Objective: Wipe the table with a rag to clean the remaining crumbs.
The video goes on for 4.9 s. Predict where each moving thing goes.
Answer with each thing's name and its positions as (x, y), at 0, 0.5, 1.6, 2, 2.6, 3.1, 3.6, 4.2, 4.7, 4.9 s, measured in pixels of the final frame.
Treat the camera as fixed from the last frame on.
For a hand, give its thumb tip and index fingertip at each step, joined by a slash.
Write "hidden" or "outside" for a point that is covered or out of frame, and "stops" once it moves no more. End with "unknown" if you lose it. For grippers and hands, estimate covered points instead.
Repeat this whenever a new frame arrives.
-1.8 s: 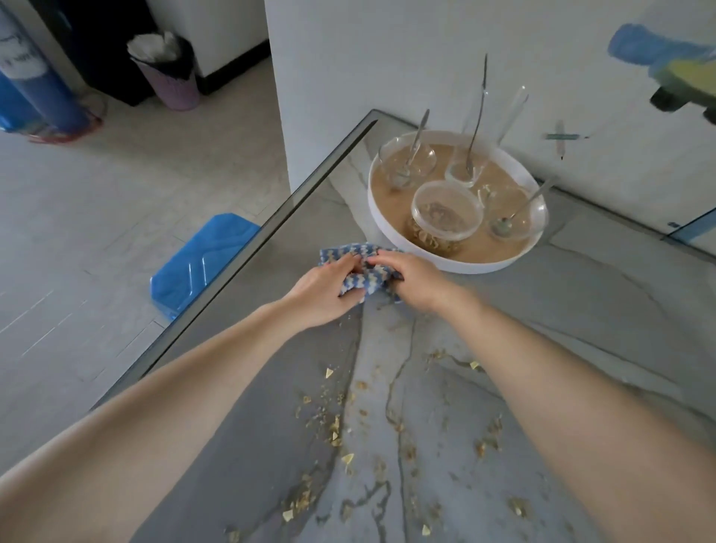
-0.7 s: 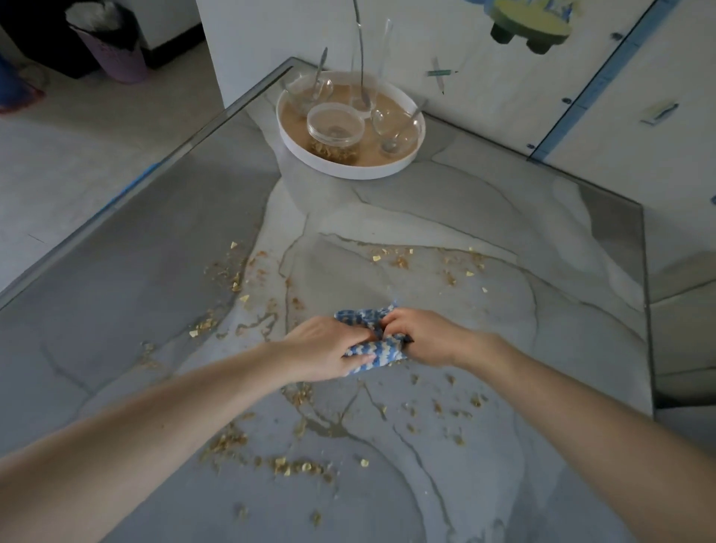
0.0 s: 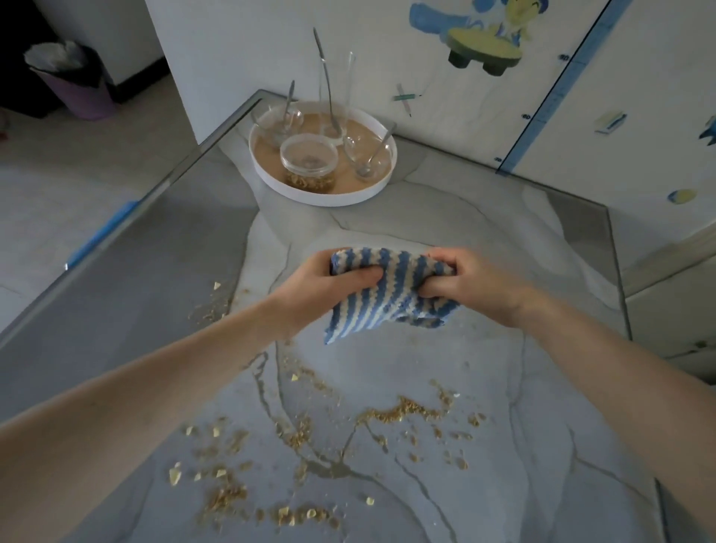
blue and white striped rag: (386, 289) (304, 190) (418, 350) (456, 314) (444, 213) (440, 277) (460, 377) (482, 381) (311, 266) (238, 208)
golden-brown crumbs: (397, 412) (397, 412) (391, 402) (407, 399) (407, 399) (407, 399) (441, 409) (422, 437) stops
left hand: (380, 272)/(386, 272) (285, 177)/(284, 178) (424, 354)/(418, 343) (448, 292)/(455, 296) (432, 200)/(426, 201) (441, 272)/(438, 254) (461, 376)/(459, 358) (478, 367)/(480, 366) (288, 231)/(302, 242) (211, 172)/(221, 194)
right hand: (416, 289)/(410, 285) (327, 187)/(322, 186) (452, 355)/(423, 344) (479, 334)/(466, 312) (460, 217)/(457, 213) (461, 296)/(448, 269) (483, 392)/(456, 381) (507, 389)/(500, 376) (334, 267)/(331, 256) (263, 207)/(259, 196)

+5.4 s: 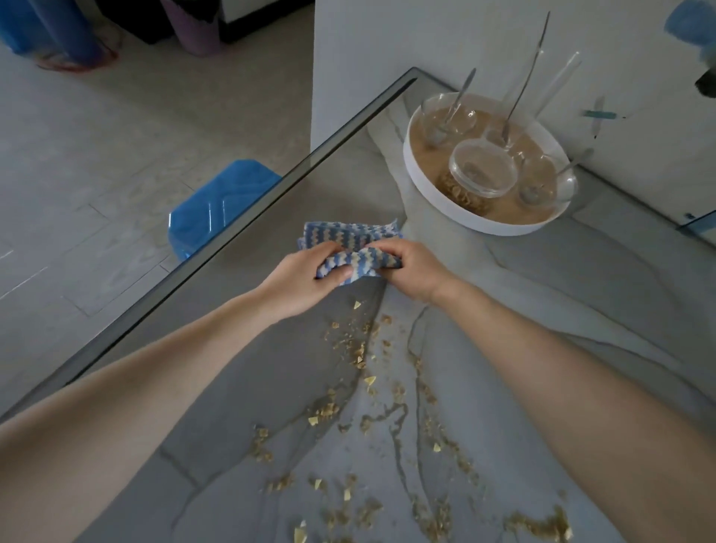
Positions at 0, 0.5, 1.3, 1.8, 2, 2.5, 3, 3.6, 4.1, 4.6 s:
blue and white striped rag: (352, 250) (407, 382) outside (380, 324) (303, 318) (317, 405) (459, 521) outside (271, 465) (202, 443)
golden-brown crumbs: (537, 524) (537, 524) (537, 524) (537, 524) (537, 524) (537, 524) (523, 522) stops
left hand: (352, 264)/(349, 254) (418, 409)/(415, 392) outside (357, 305)/(342, 323) (274, 324)/(283, 289) (317, 432)/(323, 402) outside/(469, 542) outside (234, 447)/(247, 438) (170, 475)/(194, 430)
right hand: (374, 270)/(361, 251) (437, 387)/(418, 376) (667, 542)/(660, 528) (414, 317)/(406, 322) (330, 320)/(304, 306) (353, 396)/(327, 390) (493, 510)/(459, 496) outside/(605, 522) (317, 443)/(311, 466) (244, 435)/(228, 433)

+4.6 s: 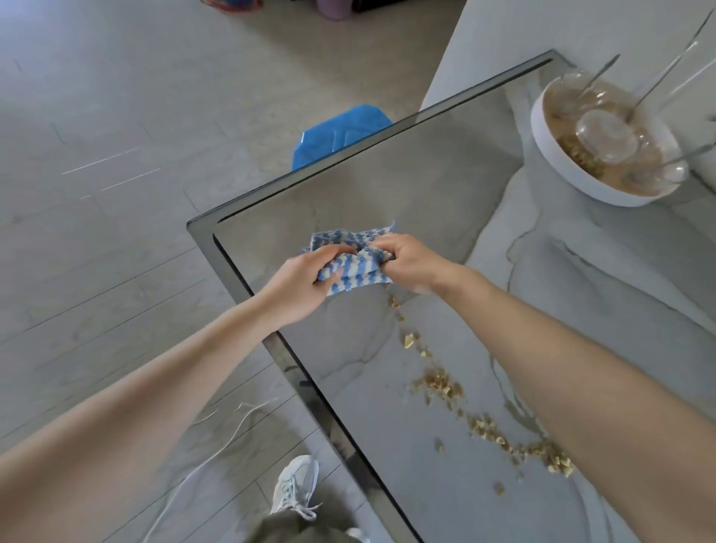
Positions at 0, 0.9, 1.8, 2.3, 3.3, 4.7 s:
blue and white striped rag: (355, 260) (493, 440) (683, 510) outside outside outside
golden-brown crumbs: (526, 448) (516, 435) (646, 528) (671, 539) outside outside
left hand: (338, 267)/(355, 247) (510, 472)/(521, 431) (692, 506)/(695, 517) outside outside outside
right hand: (382, 267)/(365, 267) (527, 420)/(491, 419) (699, 502)/(685, 509) outside outside outside

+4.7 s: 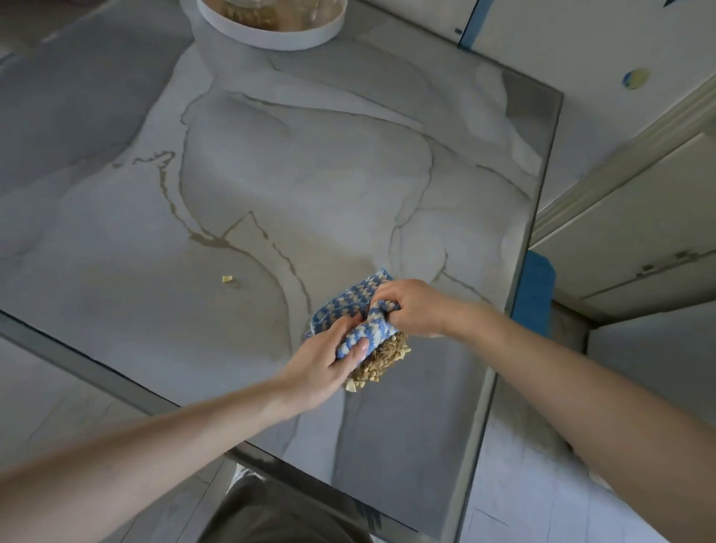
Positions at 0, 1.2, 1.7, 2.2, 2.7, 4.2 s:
blue and white striped rag: (358, 315) (219, 225) (259, 304) (369, 345) (440, 285) (443, 370)
golden-brown crumbs: (378, 360) (395, 377) (395, 377) (407, 384) (416, 380) (417, 371)
left hand: (369, 332)/(371, 318) (191, 212)/(191, 223) (245, 304)/(257, 304) (370, 345)/(374, 332) (437, 260)/(437, 279) (394, 333)/(427, 322)
right hand: (389, 314)/(373, 315) (247, 217)/(245, 225) (288, 278)/(263, 278) (393, 319)/(370, 320) (442, 301)/(450, 284) (439, 356)/(423, 360)

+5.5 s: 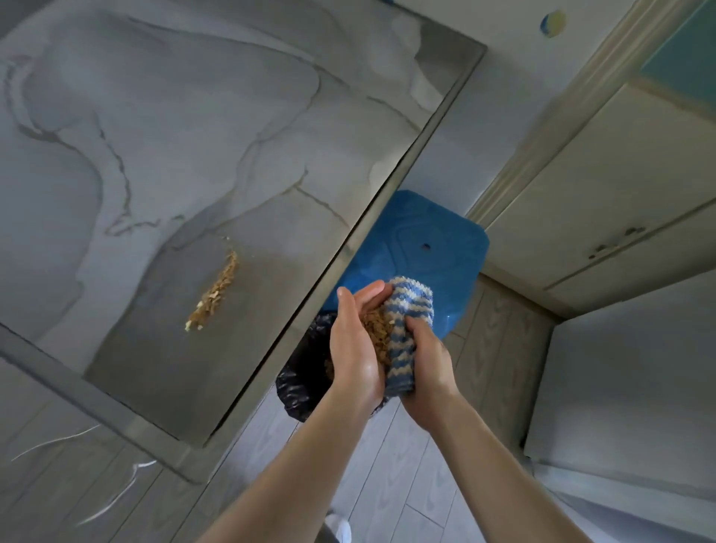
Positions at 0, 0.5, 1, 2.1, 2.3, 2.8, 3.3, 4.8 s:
blue and white striped rag: (407, 330) (373, 359) (354, 354) (353, 368) (343, 361) (327, 360) (325, 366) (338, 373)
golden-brown crumbs: (377, 331) (351, 359) (349, 385) stops
left hand: (346, 287)/(392, 284) (334, 328)/(358, 326) (336, 348)/(331, 340) (348, 371)/(351, 347) (343, 356)/(346, 359) (326, 345)/(332, 351) (323, 346)/(329, 354) (320, 359)/(321, 359)
right hand: (400, 314)/(383, 315) (372, 347)/(363, 352) (356, 356)/(350, 351) (355, 363)/(347, 355) (355, 351)/(353, 336) (339, 358)/(337, 351) (342, 370)/(343, 366) (353, 357)/(345, 353)

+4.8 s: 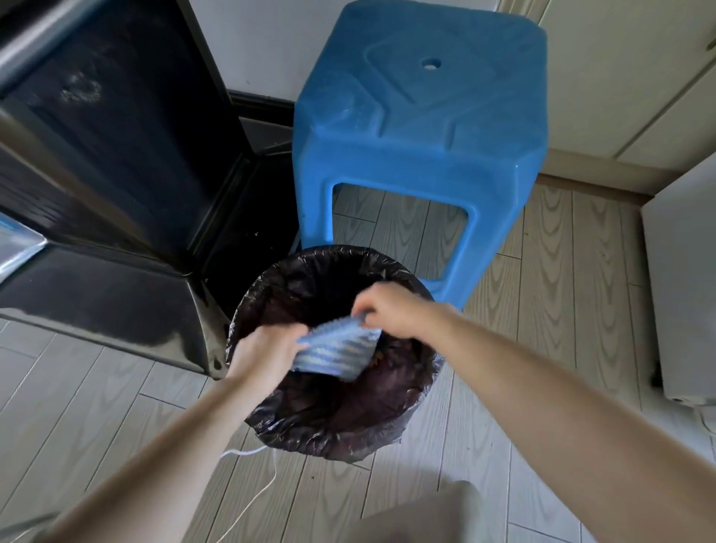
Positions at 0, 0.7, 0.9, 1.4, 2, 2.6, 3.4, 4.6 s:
blue and white striped rag: (336, 347) (381, 325) (415, 301) hidden hidden hidden hidden hidden
left hand: (296, 330)/(300, 329) (316, 330)/(329, 321) (315, 309)/(337, 289) unknown
right hand: (354, 312)/(340, 310) (418, 291)/(397, 293) (478, 253)/(443, 255) unknown

